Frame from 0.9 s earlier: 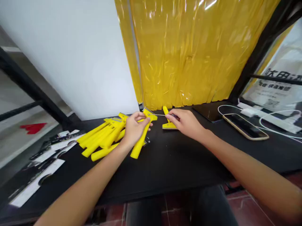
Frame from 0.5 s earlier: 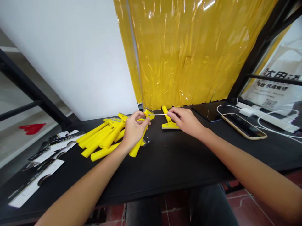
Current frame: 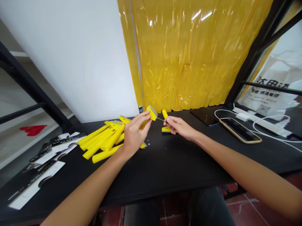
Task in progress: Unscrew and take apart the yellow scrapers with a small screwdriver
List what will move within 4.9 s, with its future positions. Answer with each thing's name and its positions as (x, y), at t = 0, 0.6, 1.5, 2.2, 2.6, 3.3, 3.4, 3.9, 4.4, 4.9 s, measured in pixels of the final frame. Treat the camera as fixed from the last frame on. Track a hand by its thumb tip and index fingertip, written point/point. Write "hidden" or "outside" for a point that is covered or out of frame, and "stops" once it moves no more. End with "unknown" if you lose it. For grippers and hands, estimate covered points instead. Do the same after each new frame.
yellow scraper: (148, 121) (148, 121) (147, 121) (144, 124) (145, 125) (145, 131) (146, 131) (157, 141) (157, 142) (154, 141)
left hand: (150, 122)/(153, 118) (151, 122)/(154, 118) (150, 121)/(152, 115) (149, 120)/(147, 119) (150, 121)/(147, 121) (151, 119)/(145, 118) (153, 120)/(147, 120) (165, 133)/(161, 131) (165, 134)/(162, 132) (164, 130)/(159, 128)
right hand: (166, 119)/(164, 125) (166, 121)/(165, 124) (167, 120)/(166, 126) (167, 120)/(167, 119) (168, 120)/(168, 121) (166, 122)/(166, 125) (167, 122)/(165, 124) (163, 128)/(163, 123) (162, 130)/(164, 127) (162, 128)/(160, 127)

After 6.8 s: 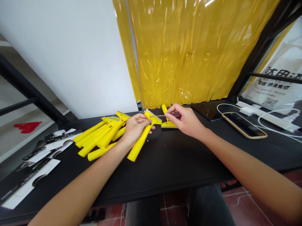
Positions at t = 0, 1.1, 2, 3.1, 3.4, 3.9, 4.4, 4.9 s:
yellow scraper: (146, 131) (141, 129) (142, 122) (145, 123) (142, 122) (141, 121) stops
left hand: (154, 121)/(148, 120) (148, 116)/(144, 114) (149, 117)/(146, 113) (151, 120)/(150, 116) (148, 117)/(146, 114) (146, 115)/(143, 112) stops
right hand: (166, 116)/(169, 117) (166, 116)/(166, 116) (165, 117)/(165, 121) (173, 107)/(171, 110) (163, 118)/(165, 118) (164, 119)/(165, 116) (165, 117)/(165, 113) (163, 119)/(163, 120)

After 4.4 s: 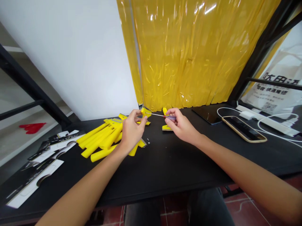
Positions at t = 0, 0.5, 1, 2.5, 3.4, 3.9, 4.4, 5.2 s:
yellow scraper: (143, 122) (142, 122) (142, 124) (145, 115) (135, 122) (146, 131) (134, 131) (136, 135)
small screwdriver: (164, 116) (163, 119) (166, 117) (167, 116) (167, 118) (166, 120) (157, 134) (155, 137)
left hand: (147, 117)/(144, 115) (147, 117)/(145, 116) (148, 118)/(146, 116) (148, 117)/(149, 111) (140, 113)/(139, 112) (155, 124)/(154, 123) (147, 120)/(141, 126) (151, 130)/(146, 134)
right hand: (166, 120)/(166, 116) (164, 122)/(165, 123) (167, 118)/(168, 125) (168, 118)/(166, 120) (168, 118)/(165, 121) (162, 123)/(165, 126) (154, 135)/(153, 139) (155, 142)/(154, 142)

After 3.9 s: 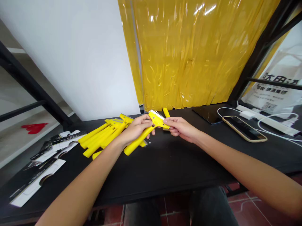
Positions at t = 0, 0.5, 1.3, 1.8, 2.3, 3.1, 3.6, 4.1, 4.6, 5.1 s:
yellow scraper: (148, 131) (135, 131) (137, 135) (139, 133) (156, 126) (156, 126) (146, 124) (141, 122) (142, 132) (145, 136)
small screwdriver: (167, 119) (158, 134) (156, 137) (175, 111) (170, 113) (172, 113) (175, 112) (159, 136) (168, 119) (163, 122)
left hand: (156, 123)/(155, 123) (148, 120)/(142, 125) (152, 130)/(148, 133) (150, 128)/(148, 134) (154, 127)/(161, 122) (156, 128)/(163, 124) (147, 123)/(152, 116) (144, 121)/(145, 122) (154, 125)/(153, 127) (158, 130)/(156, 131)
right hand: (163, 123)/(166, 126) (155, 135)/(154, 139) (156, 141)/(155, 142) (167, 114)/(169, 117) (163, 118)/(164, 119) (164, 120)/(166, 114) (170, 111)/(178, 121) (157, 139)/(155, 138) (160, 123)/(161, 123) (160, 126)/(161, 127)

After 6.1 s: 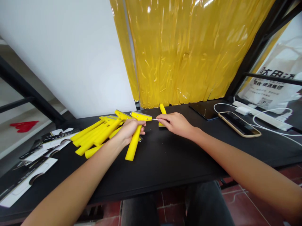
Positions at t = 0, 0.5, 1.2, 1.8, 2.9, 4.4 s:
left hand: (147, 123)/(145, 124) (147, 122)/(144, 124) (145, 122)/(142, 123) (151, 126)/(149, 128) stops
right hand: (160, 121)/(156, 121) (160, 121)/(157, 122) (161, 120)/(157, 115) (162, 114)/(163, 115) (162, 118)/(165, 118) (162, 118)/(164, 117)

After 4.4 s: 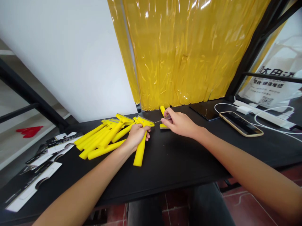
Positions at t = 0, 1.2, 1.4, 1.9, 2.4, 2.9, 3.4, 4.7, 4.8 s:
yellow scraper: (143, 137) (141, 136) (143, 137) (141, 137) (141, 137) (139, 133) (139, 133) (137, 129) (136, 132)
small screwdriver: (163, 120) (161, 120) (165, 120) (163, 123) (164, 124) (162, 121) (162, 119) (167, 107) (166, 109)
left hand: (151, 128)/(150, 130) (150, 127)/(148, 131) (152, 122)/(150, 132) (147, 118)/(147, 131) (148, 119)/(147, 131) (147, 116)/(145, 127) (147, 119)/(147, 124) (142, 116)/(141, 119) (142, 118)/(139, 119)
right hand: (163, 120)/(164, 119) (162, 120)/(163, 120) (163, 117)/(169, 122) (164, 124)/(164, 124) (163, 123)/(166, 130) (162, 118)/(165, 126) (164, 119)/(164, 123) (168, 111)/(169, 112) (167, 112)/(168, 111)

